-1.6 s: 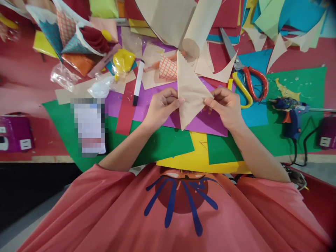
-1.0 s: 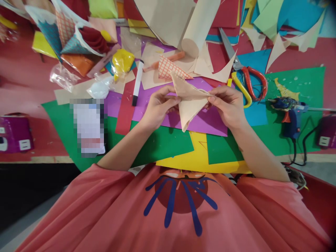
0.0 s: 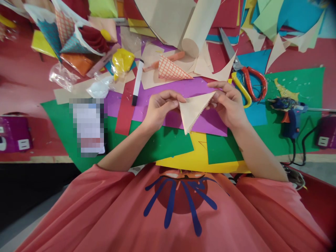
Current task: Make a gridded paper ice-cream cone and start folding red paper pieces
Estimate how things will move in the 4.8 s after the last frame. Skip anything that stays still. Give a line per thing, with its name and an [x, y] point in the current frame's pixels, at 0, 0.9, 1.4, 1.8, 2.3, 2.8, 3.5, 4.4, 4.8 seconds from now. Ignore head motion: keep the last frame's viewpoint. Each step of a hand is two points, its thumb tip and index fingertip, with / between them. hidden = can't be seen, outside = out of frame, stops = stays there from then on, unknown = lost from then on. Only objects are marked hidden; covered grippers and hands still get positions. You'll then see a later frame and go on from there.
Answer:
folded beige paper piece: [193, 109] [200, 110] [201, 114] [197, 106] [199, 106] [200, 105] [200, 112] stops
left hand: [183, 100]/[183, 101] [195, 107]/[188, 113] [197, 113]/[190, 118] [190, 101]/[184, 110] [195, 106]/[188, 109] [192, 104]/[187, 102] [188, 104]/[189, 102] [186, 103]/[190, 105] [189, 104]/[192, 102]
right hand: [213, 91]/[208, 88] [195, 108]/[197, 105] [194, 108]/[200, 107] [214, 92]/[204, 90] [195, 106]/[194, 102] [196, 105]/[194, 101] [199, 105]/[193, 106] [206, 101]/[195, 101] [193, 108]/[198, 109]

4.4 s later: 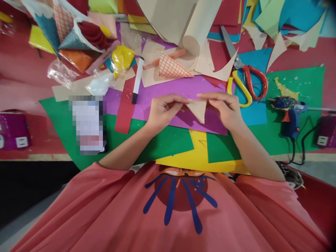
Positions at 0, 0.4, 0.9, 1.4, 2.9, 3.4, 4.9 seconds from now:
folded beige paper piece: [198, 109] [198, 109] [199, 111] [198, 111] [197, 114] [200, 118] [196, 109]
left hand: [187, 101]/[190, 103] [190, 102]/[193, 100] [190, 99]/[185, 108] [191, 106]/[186, 103] [187, 102]/[184, 104] [192, 108]/[187, 112] [190, 101]/[182, 111]
right hand: [206, 99]/[196, 99] [194, 107]/[198, 108] [194, 108]/[199, 109] [195, 107]/[198, 107] [194, 110]/[197, 112] [191, 111]/[192, 114] [204, 97]/[203, 100]

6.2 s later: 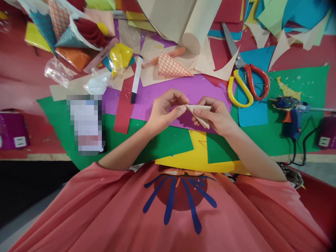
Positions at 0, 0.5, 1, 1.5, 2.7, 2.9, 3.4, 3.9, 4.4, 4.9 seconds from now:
folded beige paper piece: [198, 113] [197, 114] [196, 115] [197, 114] [200, 107] [200, 108] [199, 106] [197, 106] [198, 106] [202, 104]
left hand: [190, 107]/[188, 106] [194, 106]/[187, 109] [189, 103]/[184, 109] [190, 100]/[184, 106] [192, 107]/[187, 108] [194, 110]/[189, 109] [196, 110]/[185, 108] [193, 106]/[182, 104] [191, 105]/[184, 104] [194, 100]/[191, 101]
right hand: [193, 110]/[198, 112] [190, 110]/[198, 115] [190, 111]/[198, 117] [189, 110]/[198, 116] [191, 111]/[195, 108] [191, 111]/[196, 109] [192, 109]/[192, 107] [197, 109]/[191, 101] [198, 108]/[193, 103] [201, 106]/[198, 102]

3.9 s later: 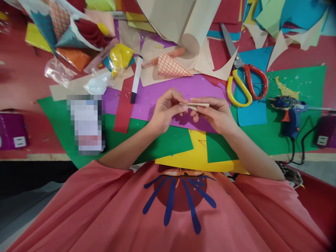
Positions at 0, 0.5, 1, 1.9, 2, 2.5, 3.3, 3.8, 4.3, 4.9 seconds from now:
folded beige paper piece: [196, 106] [197, 106] [202, 104] [202, 105] [201, 106] [201, 111] [199, 107] [197, 107] [197, 107] [203, 102]
left hand: [192, 105]/[181, 104] [191, 104]/[184, 103] [194, 100]/[190, 101] [195, 105]/[189, 105] [195, 106]/[189, 106] [197, 112]/[191, 113] [193, 110]/[190, 106] [189, 107]/[186, 106] [187, 107]/[187, 106] [173, 87]/[171, 75]
right hand: [197, 108]/[191, 100] [197, 108]/[193, 103] [200, 105]/[198, 101] [197, 107]/[196, 104] [195, 109]/[197, 101] [193, 114]/[198, 111] [198, 109]/[205, 106] [196, 109]/[201, 106] [196, 109]/[202, 106] [201, 103]/[209, 101]

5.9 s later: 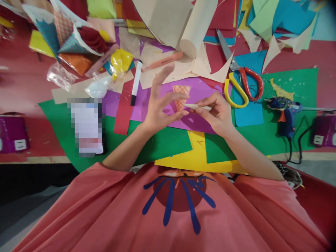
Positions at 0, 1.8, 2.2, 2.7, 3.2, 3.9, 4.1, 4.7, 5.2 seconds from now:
folded beige paper piece: [198, 107] [229, 76] [221, 89] [197, 103] [189, 102] [181, 101] [181, 108] hidden hidden
orange gridded paper cone: [181, 97] hidden [180, 101] [186, 104] [188, 111] [181, 102] [182, 108] [185, 111] [188, 114]
right hand: [195, 108]/[198, 107] [219, 89]/[219, 75] [226, 95]/[233, 95] [206, 110]/[193, 108] [194, 120]/[188, 120] [209, 120]/[196, 110] [207, 129]/[197, 116] [181, 133]/[178, 115] [181, 135]/[194, 130]

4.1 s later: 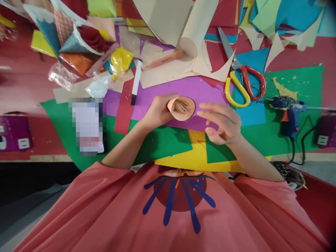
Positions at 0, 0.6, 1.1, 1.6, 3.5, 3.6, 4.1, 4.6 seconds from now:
orange gridded paper cone: [182, 108] [186, 110] [188, 113] [189, 107] [157, 73] [158, 74] [155, 80] [155, 80]
beige paper roll: [198, 26] [198, 26] [198, 26] [198, 26] [209, 15] [224, 16] [240, 115] [216, 132]
left hand: [183, 110]/[178, 110] [173, 106]/[174, 109] [174, 106]/[177, 109] [177, 108]/[183, 102] [160, 84]/[153, 70] [160, 82]/[152, 65] [185, 105]/[189, 96] [195, 118]/[187, 117]
right hand: [207, 129]/[196, 116] [181, 133]/[179, 114] [181, 135]/[194, 130] [192, 124]/[183, 113] [209, 4]/[206, 13] [230, 10]/[220, 14] [242, 113]/[232, 112] [218, 128]/[209, 126]

